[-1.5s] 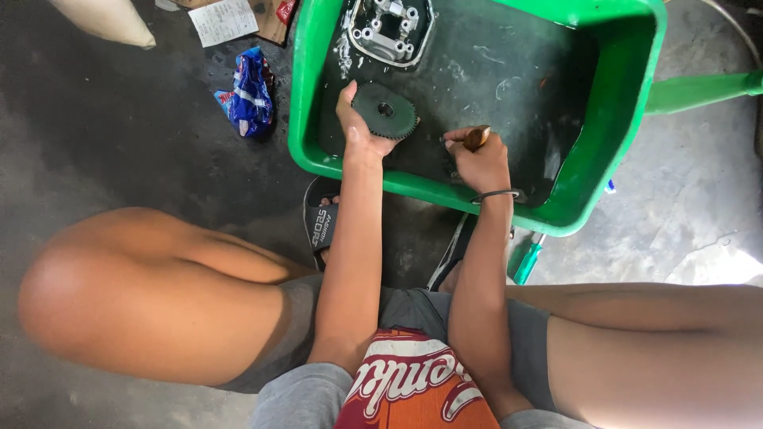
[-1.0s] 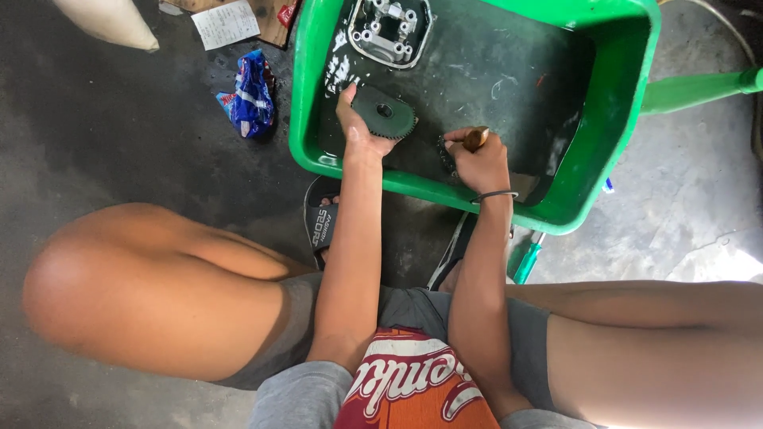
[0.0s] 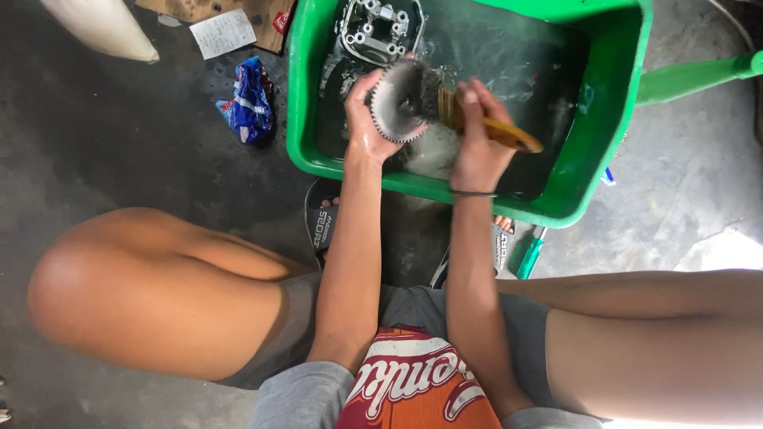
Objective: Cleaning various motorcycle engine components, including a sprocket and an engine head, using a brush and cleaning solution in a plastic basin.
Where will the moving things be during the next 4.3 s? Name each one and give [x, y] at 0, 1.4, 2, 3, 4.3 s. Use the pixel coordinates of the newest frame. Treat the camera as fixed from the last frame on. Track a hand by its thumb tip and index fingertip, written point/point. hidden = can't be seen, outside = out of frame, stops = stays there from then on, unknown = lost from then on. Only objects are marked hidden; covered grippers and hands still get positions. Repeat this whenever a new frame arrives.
wooden-handled paintbrush: [475, 118] [422, 151] [407, 155] [443, 120] [436, 140]
left hand: [380, 70]/[412, 56] [366, 79]/[391, 66] [379, 81]/[396, 91] [384, 78]/[412, 73] [384, 80]/[418, 68]
right hand: [469, 96]/[474, 82] [428, 160]/[393, 143] [375, 127]/[366, 123] [426, 112]/[420, 101] [419, 115]/[399, 130]

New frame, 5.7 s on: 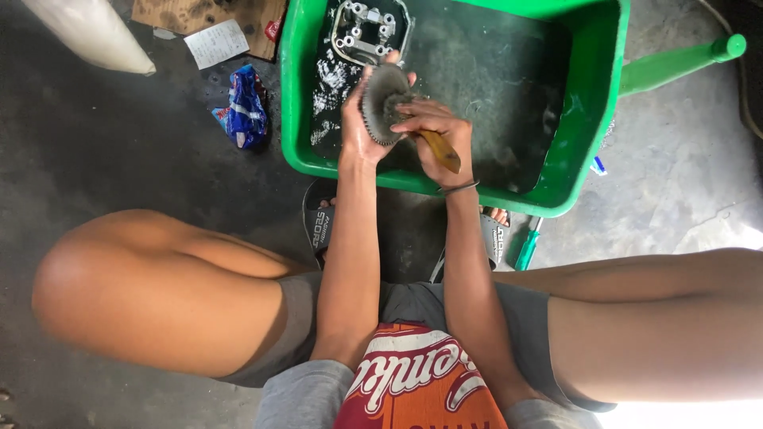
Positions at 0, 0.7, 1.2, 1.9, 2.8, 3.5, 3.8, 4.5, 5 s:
round toothed metal gear: [385, 105] [393, 103] [396, 103] [392, 102] [396, 102] [380, 110] [379, 119] stops
wooden-handled paintbrush: [430, 139] [422, 149] [427, 148] [425, 147] [427, 145] [443, 129] [431, 132] stops
left hand: [367, 69]/[398, 54] [384, 77]/[409, 66] [388, 73]/[410, 55] [380, 67]/[417, 63] [382, 80]/[397, 65] [355, 76]/[385, 70] [355, 85]/[382, 81] stops
right hand: [405, 125]/[395, 128] [404, 125]/[389, 127] [407, 123]/[394, 124] [404, 122]/[390, 124] [407, 122]/[395, 121] [428, 119]/[426, 115] [421, 130]/[418, 119] stops

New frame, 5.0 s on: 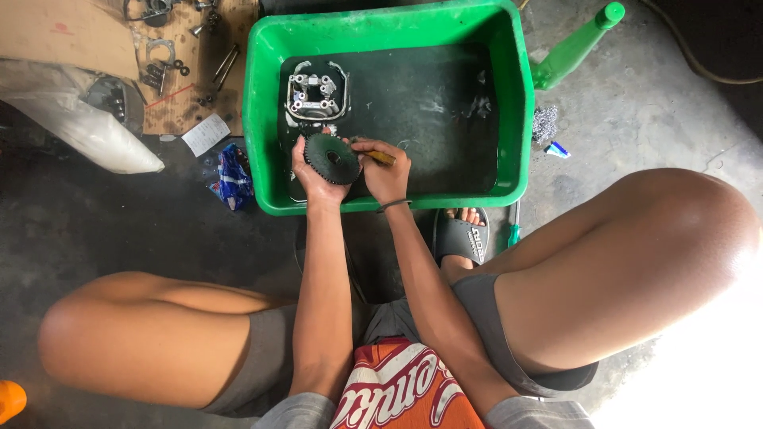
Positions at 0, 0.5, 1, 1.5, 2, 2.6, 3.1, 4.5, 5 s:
wooden-handled paintbrush: [372, 154] [373, 153] [375, 153] [377, 153] [376, 152] [400, 146] [398, 147] [396, 147] [411, 124]
left hand: [303, 137]/[326, 130] [302, 137]/[326, 130] [302, 137]/[326, 131] [306, 135]/[328, 128] [303, 139]/[327, 133] [305, 135]/[328, 128] [306, 133]/[328, 128] [302, 126]/[325, 109] [299, 126]/[324, 108]
right hand: [362, 155]/[354, 146] [363, 155]/[356, 146] [365, 156]/[357, 146] [365, 153]/[359, 144] [363, 154]/[358, 145] [389, 145]/[392, 136] [385, 147]/[387, 138] [380, 147]/[384, 136] [391, 115]/[399, 105]

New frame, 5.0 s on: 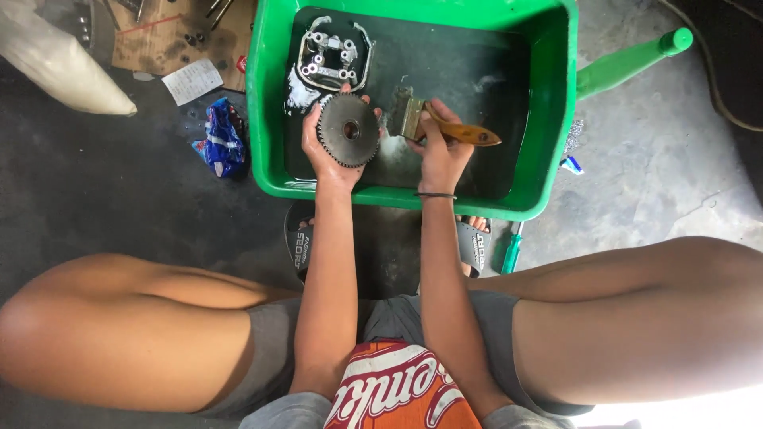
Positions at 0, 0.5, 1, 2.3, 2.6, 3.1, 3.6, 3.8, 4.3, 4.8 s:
round toothed metal gear: [348, 130] [351, 130] [350, 130] [363, 137] [347, 131] [340, 134] [343, 135] [340, 135] [347, 133] [356, 138]
wooden-handled paintbrush: [444, 126] [428, 127] [429, 127] [414, 128] [376, 140] [372, 163] [395, 160] [387, 164] [380, 164] [386, 151]
left hand: [314, 104]/[343, 85] [320, 104]/[349, 85] [316, 102]/[348, 84] [355, 103]/[364, 104] [318, 103]/[353, 92] [297, 113]/[336, 99] [292, 117]/[339, 97] [288, 117]/[339, 97] [311, 110]/[349, 97] [333, 109]/[361, 96]
right hand: [424, 113]/[433, 102] [410, 120]/[414, 109] [410, 117]/[414, 106] [389, 117]/[401, 100] [350, 141]/[354, 120] [351, 166]/[346, 149] [381, 165]/[371, 152] [372, 172]/[362, 160] [358, 169]/[347, 156] [358, 152]/[359, 139]

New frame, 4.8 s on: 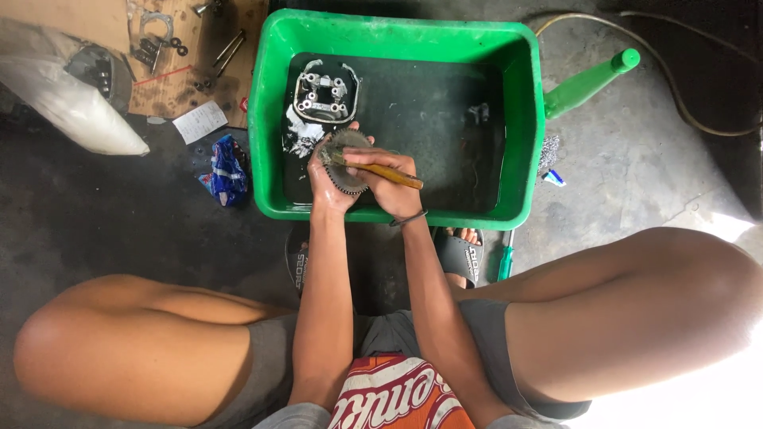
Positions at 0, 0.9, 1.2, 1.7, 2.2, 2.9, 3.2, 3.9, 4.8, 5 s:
round toothed metal gear: [348, 162] [348, 162] [352, 163] [351, 162] [349, 159] [345, 156] [352, 158] [336, 154] [342, 157] [333, 156]
wooden-handled paintbrush: [373, 168] [378, 163] [381, 158] [411, 154] [413, 156] [385, 152] [409, 148] [431, 154] [418, 159] [362, 182]
left hand: [326, 137]/[351, 124] [326, 139]/[354, 122] [329, 136]/[356, 120] [328, 139]/[354, 118] [323, 137]/[346, 118] [317, 131]/[342, 113] [328, 132]/[353, 113] [307, 135]/[329, 116] [312, 138]/[334, 120] [309, 140]/[328, 124]
right hand: [348, 171]/[348, 159] [349, 165]/[352, 153] [354, 158]/[361, 145] [380, 146]/[393, 131] [386, 151]/[398, 136] [353, 156]/[359, 139] [375, 143]/[389, 124] [414, 152]/[418, 139] [404, 161]/[401, 152] [357, 182]/[345, 180]

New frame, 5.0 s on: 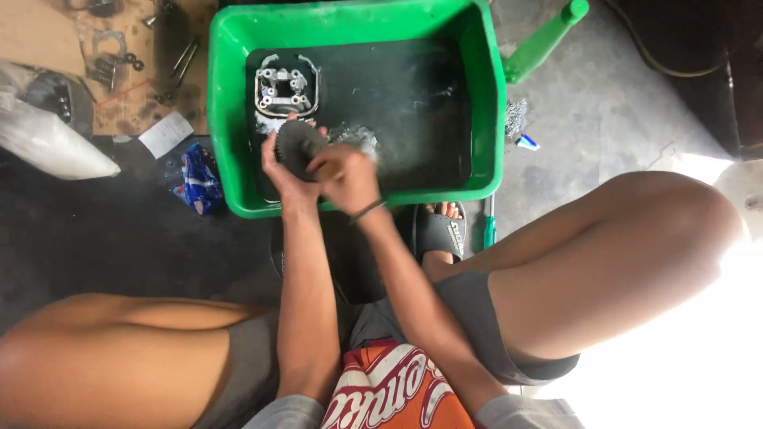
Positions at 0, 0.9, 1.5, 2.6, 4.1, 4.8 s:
round toothed metal gear: [300, 149] [317, 153] [306, 148] [312, 148] [316, 148] [285, 143]
wooden-handled paintbrush: [328, 169] [357, 142] [336, 170] [340, 137] [395, 112] [360, 140]
left hand: [272, 135]/[291, 117] [288, 131]/[314, 108] [262, 136]/[297, 117] [282, 116]/[332, 119] [277, 121]/[313, 115] [246, 136]/[269, 113]
right hand: [324, 170]/[310, 169] [344, 145]/[335, 145] [323, 179]/[314, 180] [326, 147]/[316, 141] [380, 115]/[385, 101] [336, 144]/[341, 133]

